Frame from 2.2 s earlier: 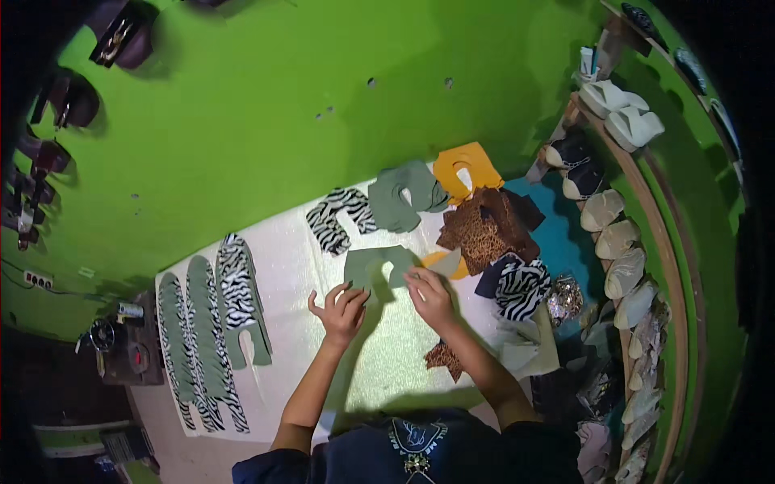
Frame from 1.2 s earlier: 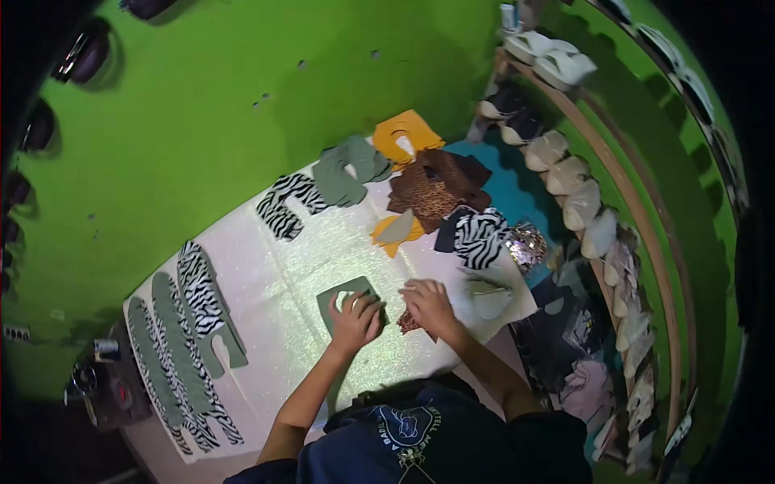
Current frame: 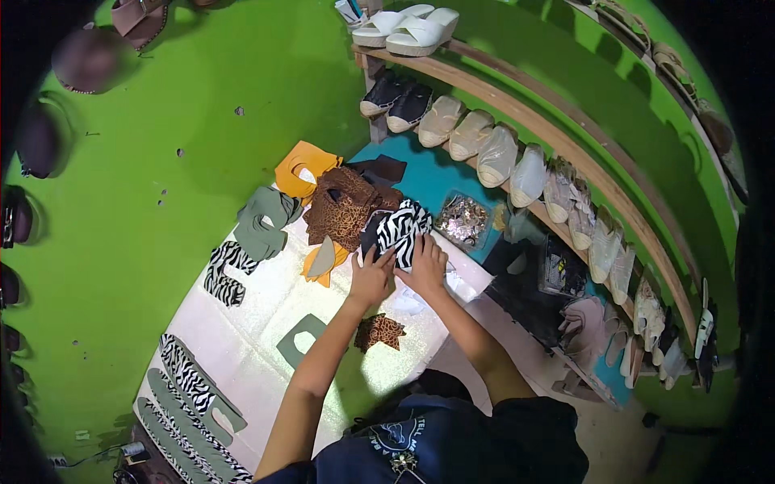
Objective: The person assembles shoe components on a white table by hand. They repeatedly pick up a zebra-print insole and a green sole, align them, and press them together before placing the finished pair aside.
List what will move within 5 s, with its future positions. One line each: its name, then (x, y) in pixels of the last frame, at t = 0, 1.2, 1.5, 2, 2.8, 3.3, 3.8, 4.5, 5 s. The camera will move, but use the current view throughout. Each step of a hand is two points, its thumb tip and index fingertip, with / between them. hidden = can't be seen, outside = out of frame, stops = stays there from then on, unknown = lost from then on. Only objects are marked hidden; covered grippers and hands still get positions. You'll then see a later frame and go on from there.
zebra-print toe piece: (402, 242) (410, 237) (375, 254) (311, 309) (292, 322) stops
left hand: (388, 277)/(392, 256) (398, 277)/(402, 252) (367, 270)/(352, 245) (302, 338)/(295, 318) (282, 340)/(277, 334) stops
right hand: (397, 271)/(421, 234) (423, 238)/(422, 233) (395, 272)/(389, 262) (340, 307)/(322, 307) (306, 315)/(300, 314) stops

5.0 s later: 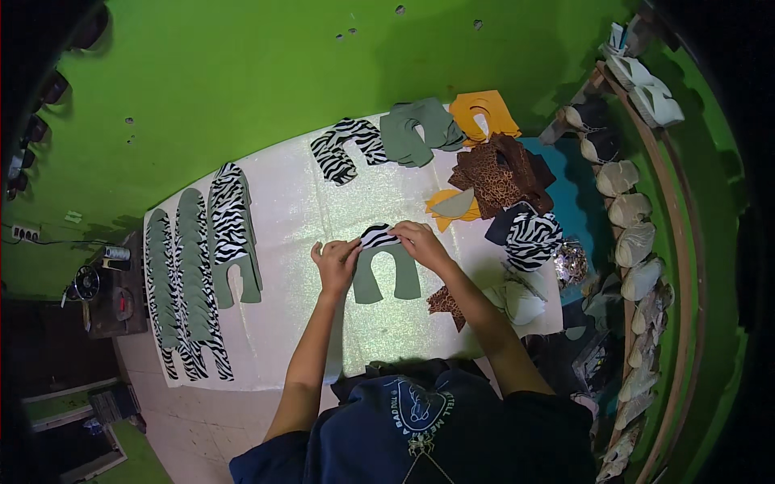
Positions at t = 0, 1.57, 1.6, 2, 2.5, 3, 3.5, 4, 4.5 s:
left hand: (360, 249)/(358, 241) (386, 265)/(383, 249) (385, 265)/(383, 249) (386, 265)/(384, 250) (386, 266)/(384, 249) (387, 267)/(384, 249) (385, 269)/(383, 250) (387, 267)/(382, 241) (374, 267)/(364, 240)
right hand: (400, 239)/(392, 234) (402, 244)/(392, 233) (402, 244)/(391, 233) (401, 244)/(391, 233) (401, 244)/(391, 233) (402, 246)/(392, 234) (388, 263)/(388, 241) stops

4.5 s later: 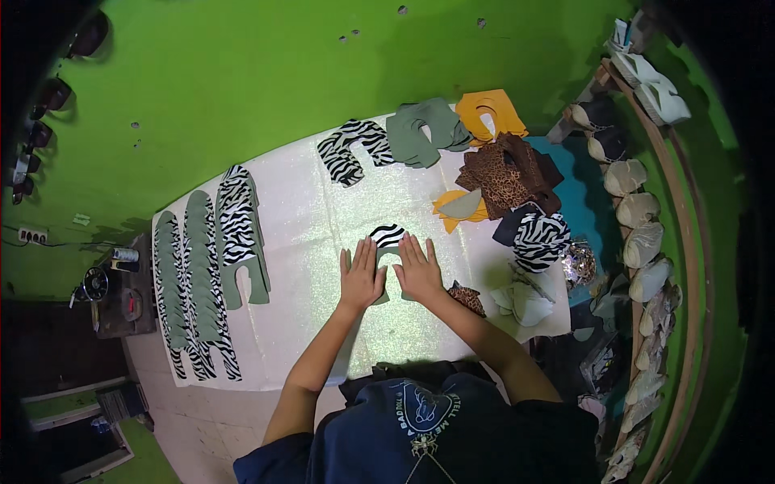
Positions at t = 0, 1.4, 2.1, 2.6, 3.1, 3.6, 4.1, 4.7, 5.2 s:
green U-shaped shoe piece: (389, 252) (389, 252) (389, 252) (389, 252) (390, 255) (392, 259) (374, 281) (262, 331) (214, 338)
zebra-print toe piece: (387, 236) (387, 236) (387, 236) (387, 236) (388, 235) (387, 240) (365, 255) (273, 298) (232, 306)
left hand: (382, 268)/(372, 241) (390, 250)/(391, 222) (379, 264)/(373, 239) (373, 265)/(364, 241) (363, 249)/(352, 248) (363, 255)/(352, 253) (344, 272)/(336, 271) (273, 309)/(270, 308) (236, 310)/(234, 308)
right hand: (394, 266)/(403, 241) (390, 265)/(401, 238) (387, 261)/(396, 234) (408, 255)/(409, 234) (412, 240)/(414, 229) (409, 246)/(413, 239) (392, 255)/(394, 249) (309, 294)/(311, 288) (268, 300)/(270, 295)

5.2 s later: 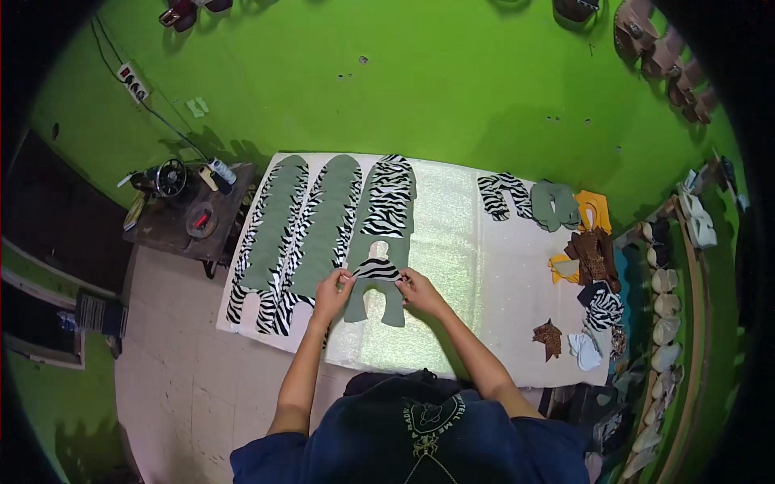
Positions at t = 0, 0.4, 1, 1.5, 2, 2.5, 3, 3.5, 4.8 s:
green U-shaped shoe piece: (374, 286) (372, 261) (374, 254) (376, 252) (378, 252) (377, 254) (382, 257) stops
zebra-print toe piece: (375, 270) (380, 249) (384, 241) stops
left hand: (354, 278)/(349, 276) (359, 252)/(352, 249) (363, 244)/(360, 245) (364, 247)/(360, 247) (364, 250)/(358, 243) (357, 276)/(347, 260) (391, 271)/(382, 262) (392, 263)/(384, 256) (389, 272)/(389, 262)
right hand: (396, 282)/(396, 279) (398, 262)/(400, 260) (402, 254)/(403, 249) (405, 251)/(407, 243) (402, 255)/(408, 246) (400, 277)/(412, 259) (400, 278)/(410, 259) (394, 279)/(405, 257) (396, 286)/(401, 269)

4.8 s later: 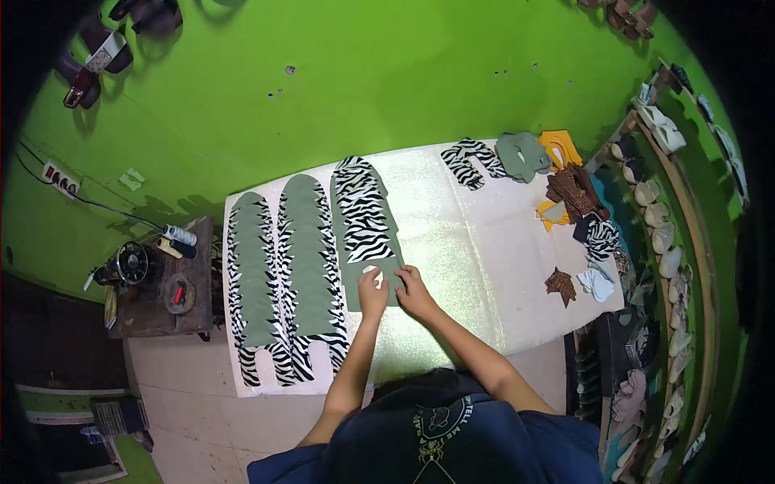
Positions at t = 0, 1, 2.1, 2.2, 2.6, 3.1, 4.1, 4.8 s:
green U-shaped shoe piece: hidden hidden (520, 144) (520, 144) (520, 144) (520, 144) (517, 149) (533, 220)
left hand: (385, 277)/(380, 268) (391, 297)/(387, 277) (504, 236)/(501, 224) (504, 225)/(502, 212) (494, 187)/(493, 175) (485, 175)/(490, 142) (501, 167)/(502, 164) (522, 218)/(519, 215)
right hand: (397, 288)/(396, 270) (407, 300)/(404, 279) (524, 249)/(522, 236) (529, 239)/(527, 226) (532, 200)/(528, 188) (520, 171)/(513, 161) (525, 168)/(521, 159) (534, 231)/(535, 217)

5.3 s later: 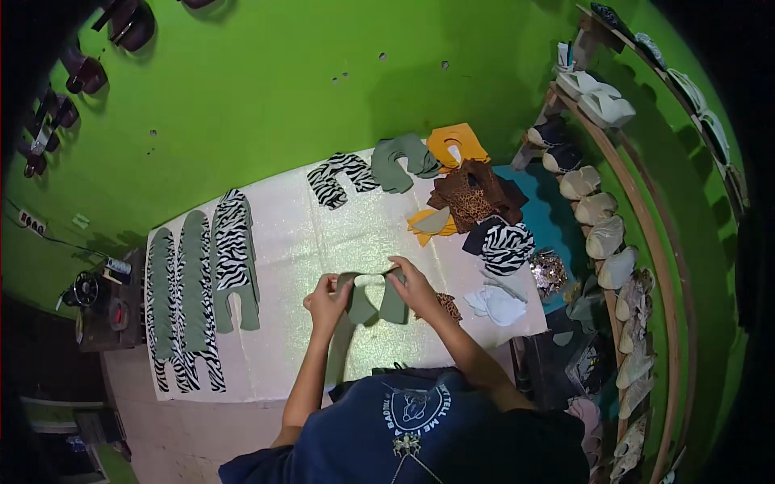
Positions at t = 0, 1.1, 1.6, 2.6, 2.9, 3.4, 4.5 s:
left hand: (350, 285)/(339, 281) (362, 286)/(363, 268) (403, 285)/(405, 263) (463, 276)/(480, 257) (464, 274)/(478, 256) (457, 271)/(477, 255) (464, 269)/(477, 254)
right hand: (390, 280)/(394, 258) (382, 288)/(381, 268) (407, 282)/(408, 263) (476, 272)/(496, 256) (477, 268)/(496, 254) (478, 266)/(494, 254) (521, 254)/(516, 253)

